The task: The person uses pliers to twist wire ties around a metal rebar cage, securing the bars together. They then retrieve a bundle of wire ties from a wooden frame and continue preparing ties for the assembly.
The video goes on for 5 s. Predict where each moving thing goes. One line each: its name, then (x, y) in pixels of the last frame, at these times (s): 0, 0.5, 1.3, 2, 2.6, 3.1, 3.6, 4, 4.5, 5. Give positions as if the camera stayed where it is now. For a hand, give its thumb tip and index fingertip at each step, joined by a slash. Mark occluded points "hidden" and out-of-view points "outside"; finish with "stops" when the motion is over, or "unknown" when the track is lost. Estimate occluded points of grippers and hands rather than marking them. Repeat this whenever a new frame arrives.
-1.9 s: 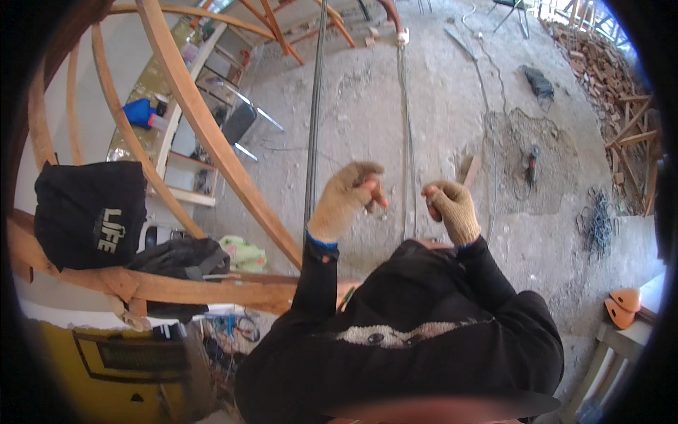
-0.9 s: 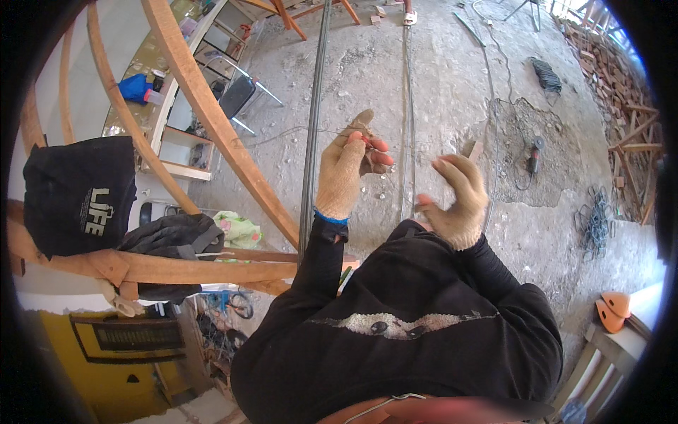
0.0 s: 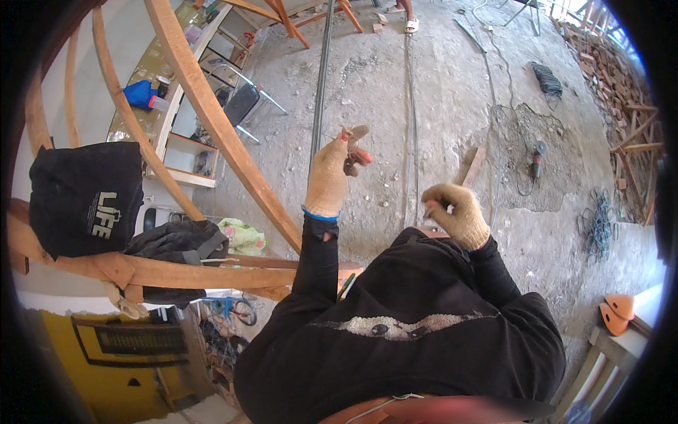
thin metal tie wire: (343, 140) (345, 144) (340, 149) (341, 141) (351, 142) (362, 137) (373, 131) (365, 118) (409, 134) (418, 105)
left hand: (350, 138)/(361, 131) (361, 142)/(379, 137) (353, 145)/(357, 147) (356, 141)/(375, 156) (377, 145)/(379, 147) (389, 140)/(388, 146) (385, 131)/(396, 146) (378, 113)/(390, 133) (454, 142)/(462, 142) (421, 112)/(446, 125)
right hand: (431, 208)/(425, 201) (430, 193)/(441, 165) (442, 190)/(447, 186) (413, 215)/(412, 217) (491, 211)/(467, 189) (431, 195)/(438, 182) (446, 190)/(443, 187) (459, 218)/(452, 216) (468, 179)/(480, 138) (483, 187)/(478, 175)

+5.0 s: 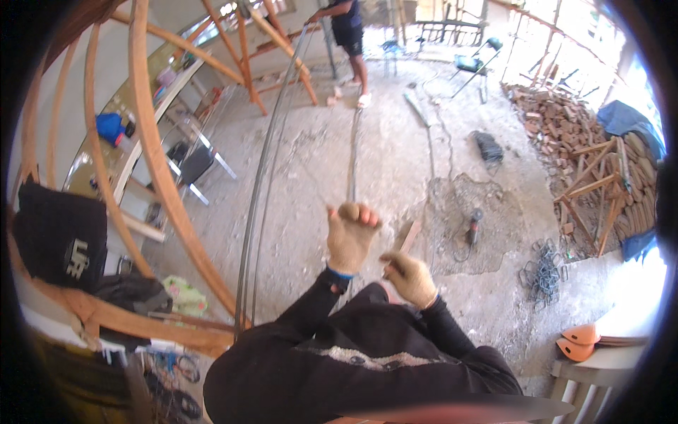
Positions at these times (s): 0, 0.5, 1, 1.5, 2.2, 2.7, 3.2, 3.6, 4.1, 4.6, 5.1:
thin metal tie wire: (326, 204) (359, 162) (371, 146) (376, 147) (377, 152) (379, 159) (424, 222) (429, 192) (437, 189) (424, 201) (402, 225)
left hand: (328, 210)/(351, 221) (356, 162)/(381, 185) (378, 152)/(405, 169) (381, 151)/(406, 169) (373, 161)/(406, 172) (393, 177)/(424, 183) (451, 215)/(442, 199) (433, 179)/(444, 180) (427, 177)/(437, 178) (429, 189)/(430, 196) (441, 212)/(440, 212)
right hand: (389, 269)/(386, 259) (437, 244)/(434, 246) (459, 209)/(466, 198) (453, 200)/(455, 195) (450, 205)/(455, 197) (451, 196)/(452, 196) (449, 188)/(449, 178) (459, 170)/(455, 167) (462, 169)/(464, 171) (452, 175)/(448, 185) (450, 181)/(452, 191)

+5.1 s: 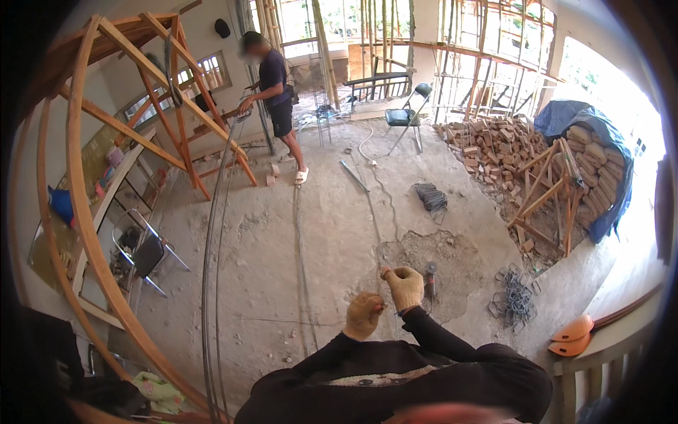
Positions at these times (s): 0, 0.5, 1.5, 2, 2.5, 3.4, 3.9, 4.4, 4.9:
thin metal tie wire: (344, 322) (350, 294) (307, 301) (268, 314) (272, 330) (186, 359) (190, 366) (224, 381) (216, 373)
left hand: (381, 303)/(380, 302) (339, 290)/(347, 297) (304, 302)/(318, 313) (277, 317)/(288, 322) (287, 336)/(298, 341) (189, 365)/(213, 377) (190, 370)/(213, 382) (178, 366)/(199, 375) (166, 361)/(183, 365)
right hand: (386, 270)/(390, 276) (381, 291)/(376, 295) (390, 331)/(390, 332) (376, 340)/(376, 335) (314, 348)/(309, 341) (289, 405)/(286, 403) (290, 377)/(293, 372) (284, 405)/(276, 401) (296, 388)/(294, 385)

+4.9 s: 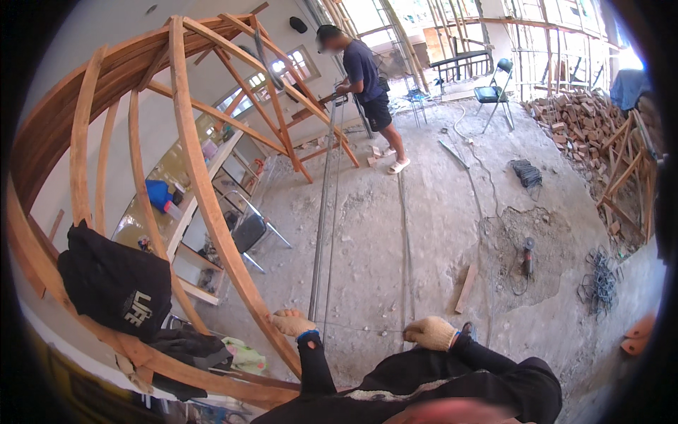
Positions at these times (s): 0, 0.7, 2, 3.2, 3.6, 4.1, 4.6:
thin metal tie wire: (323, 323) (283, 320) hidden hidden (278, 261) (308, 232) (342, 200)
left hand: (267, 314)/(285, 318) (281, 320)/(299, 326) (325, 321)/(332, 327) (302, 289)/(321, 290) (280, 259)/(293, 260) (308, 228)/(312, 237) (356, 206)/(364, 209)
right hand: (407, 338)/(404, 336) (422, 321)/(422, 322) (410, 283)/(413, 285) (389, 251)/(384, 249) (382, 240)/(381, 236) (383, 225)/(375, 216) (329, 170)/(328, 181)

